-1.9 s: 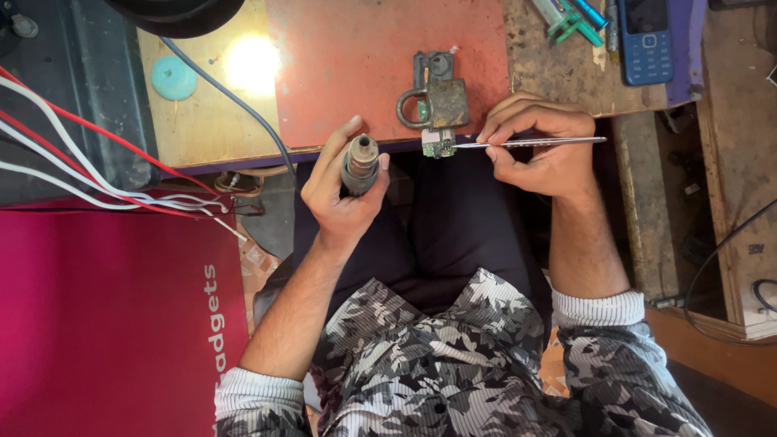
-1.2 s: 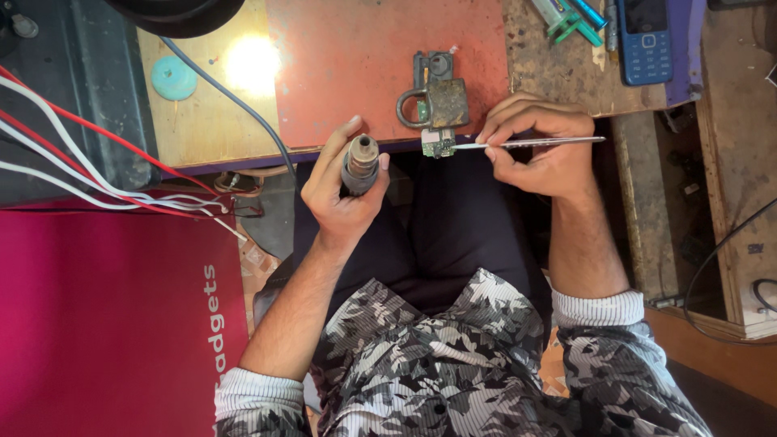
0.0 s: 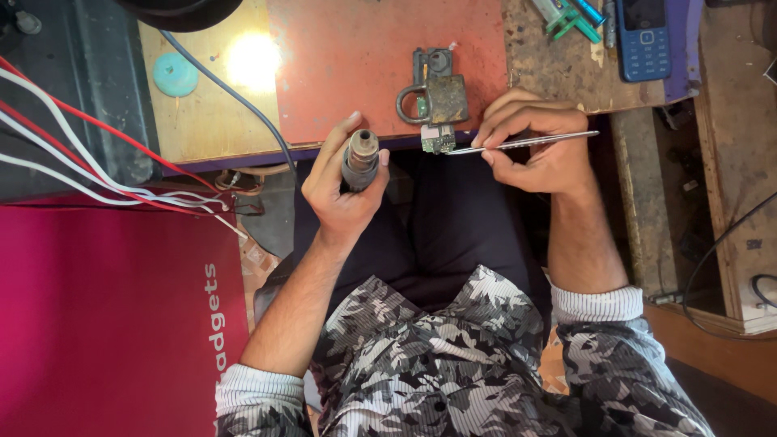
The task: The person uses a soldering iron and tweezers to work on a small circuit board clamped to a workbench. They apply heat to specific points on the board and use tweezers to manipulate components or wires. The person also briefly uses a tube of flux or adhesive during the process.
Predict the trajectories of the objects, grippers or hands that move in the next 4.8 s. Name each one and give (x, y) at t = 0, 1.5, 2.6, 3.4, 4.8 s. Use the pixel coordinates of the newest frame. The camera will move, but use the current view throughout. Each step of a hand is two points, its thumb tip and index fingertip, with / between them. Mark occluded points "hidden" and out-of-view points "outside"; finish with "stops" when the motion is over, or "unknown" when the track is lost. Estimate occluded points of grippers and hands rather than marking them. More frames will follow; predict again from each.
hot air soldering handpiece: (361, 159) (419, 179) (392, 183) stops
metal tweezers: (523, 142) (520, 132) (462, 83) (497, 40) (518, 129)
rusty padlock: (441, 101) (441, 101) (432, 96) (465, 21) (468, 26)
left hand: (381, 152)/(361, 132) (425, 190)/(415, 170) (413, 183)/(401, 173) stops
right hand: (483, 153)/(492, 143) (490, 140)/(499, 125) (439, 126)/(439, 87) (459, 42)/(481, 6) (483, 133)/(483, 121)

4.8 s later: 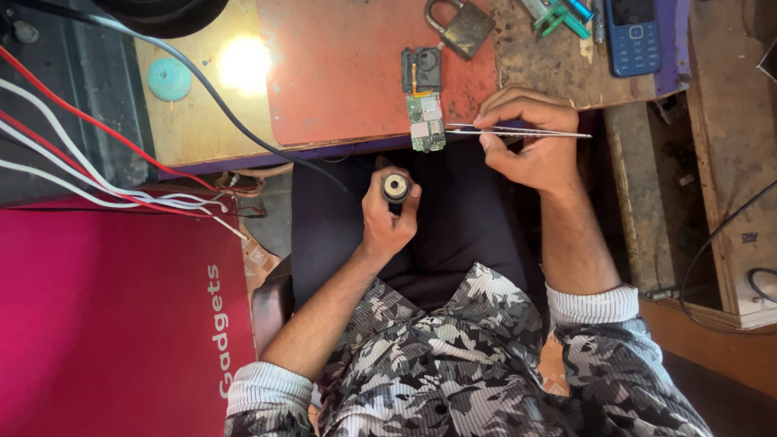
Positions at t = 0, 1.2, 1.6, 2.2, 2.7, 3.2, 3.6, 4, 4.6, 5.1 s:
metal tweezers: (518, 131) (523, 132) (494, 136) (478, 153) (477, 161) (484, 165) (546, 119) (596, 32) (576, 49) (598, 120)
flux syringe with green plunger: (540, 8) (540, 8) (540, 8) (540, 8) (540, 8) (540, 8) (540, 8) (540, 8) (580, 24) (530, 137)
right hand: (483, 135)/(483, 124) (489, 130)/(484, 116) (461, 145)/(463, 122) (440, 159)/(455, 143) (437, 163)/(452, 152) (446, 166)/(457, 154) (481, 142)/(517, 98) (565, 22)/outside (570, 20)/outside (584, 104)/(581, 100)

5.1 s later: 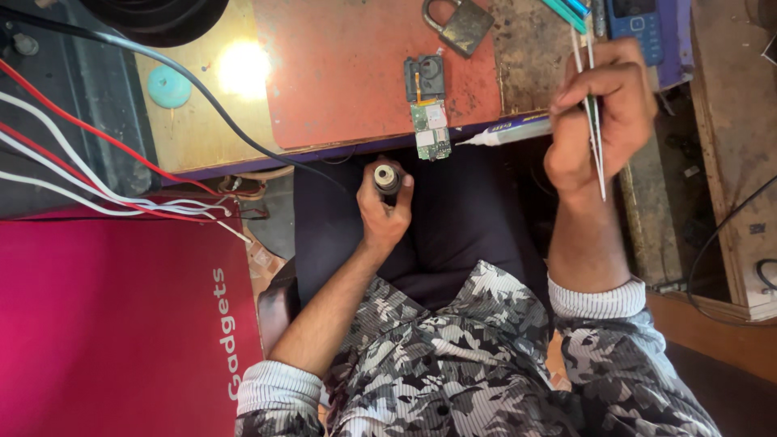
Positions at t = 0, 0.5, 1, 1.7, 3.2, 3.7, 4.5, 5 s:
metal tweezers: (591, 109) (566, 113) (556, 122) (554, 125) (582, 109) (580, 124) (569, 124) (571, 125)
flux syringe with green plunger: (522, 129) (508, 131) (503, 133) (504, 132) (515, 117) (517, 134) stops
right hand: (577, 94)/(573, 90) (555, 100)/(548, 99) (544, 101)/(537, 108) (545, 102)/(537, 109) (567, 84)/(568, 95) (567, 99)/(563, 109) (556, 98)/(553, 109) (560, 100)/(554, 111)

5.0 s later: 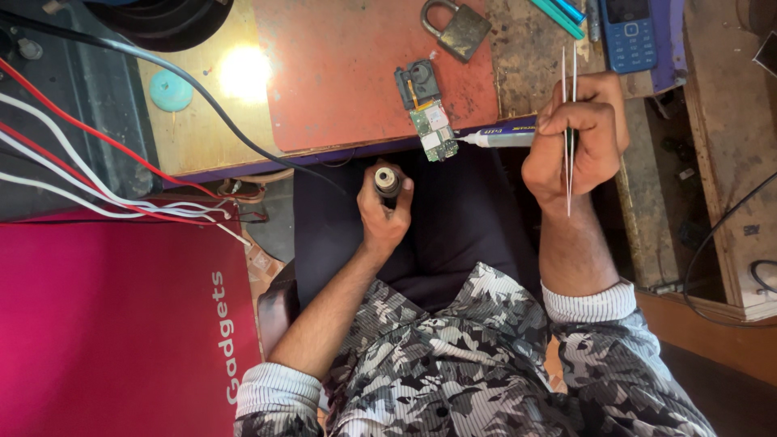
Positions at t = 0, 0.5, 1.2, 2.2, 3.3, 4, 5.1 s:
metal tweezers: (569, 129) (577, 131) (611, 60) (573, 50) (550, 87) stops
flux syringe with green plunger: (514, 136) (516, 130) (551, 66) (549, 64) (515, 106) stops
right hand: (559, 104)/(553, 115) (565, 106)/(564, 115) (573, 32)/(602, 38) (604, 41)/(549, 49) (565, 63)/(523, 93) (559, 71)/(520, 96) (569, 68)/(524, 93)

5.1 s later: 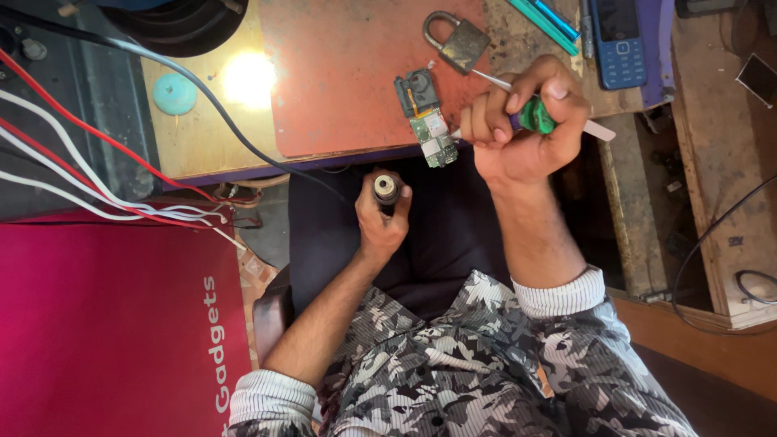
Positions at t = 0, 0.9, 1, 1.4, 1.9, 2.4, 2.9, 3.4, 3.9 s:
hot air soldering handpiece: (386, 188) (388, 189) (388, 188) (390, 189) (392, 190) (407, 185) (394, 191) (382, 204) (378, 191)
metal tweezers: (543, 103) (540, 98) (545, 102) (653, 63) (588, 24) (505, 152) (529, 97) (496, 74) (493, 81)
rusty padlock: (461, 44) (461, 44) (461, 44) (461, 44) (461, 44) (461, 44) (461, 44) (456, 54) (448, 86)
flux syringe with green plunger: (511, 121) (506, 116) (510, 118) (614, 61) (594, 35) (576, 11) stops
left hand: (405, 186)/(395, 180) (407, 186)/(396, 180) (407, 187)/(396, 180) (409, 187)/(398, 181) (407, 189)/(393, 179) (412, 190)/(401, 173) (409, 188)/(397, 179) (424, 192)/(413, 185) (425, 178)/(425, 178)
right hand: (562, 88)/(518, 110) (553, 81)/(513, 103) (561, 84)/(519, 106) (664, 52)/(622, 41) (569, 16)/(565, 0) (456, 173)/(477, 141) (489, 96)/(507, 73) (453, 77)/(474, 26) (452, 113)/(460, 53)

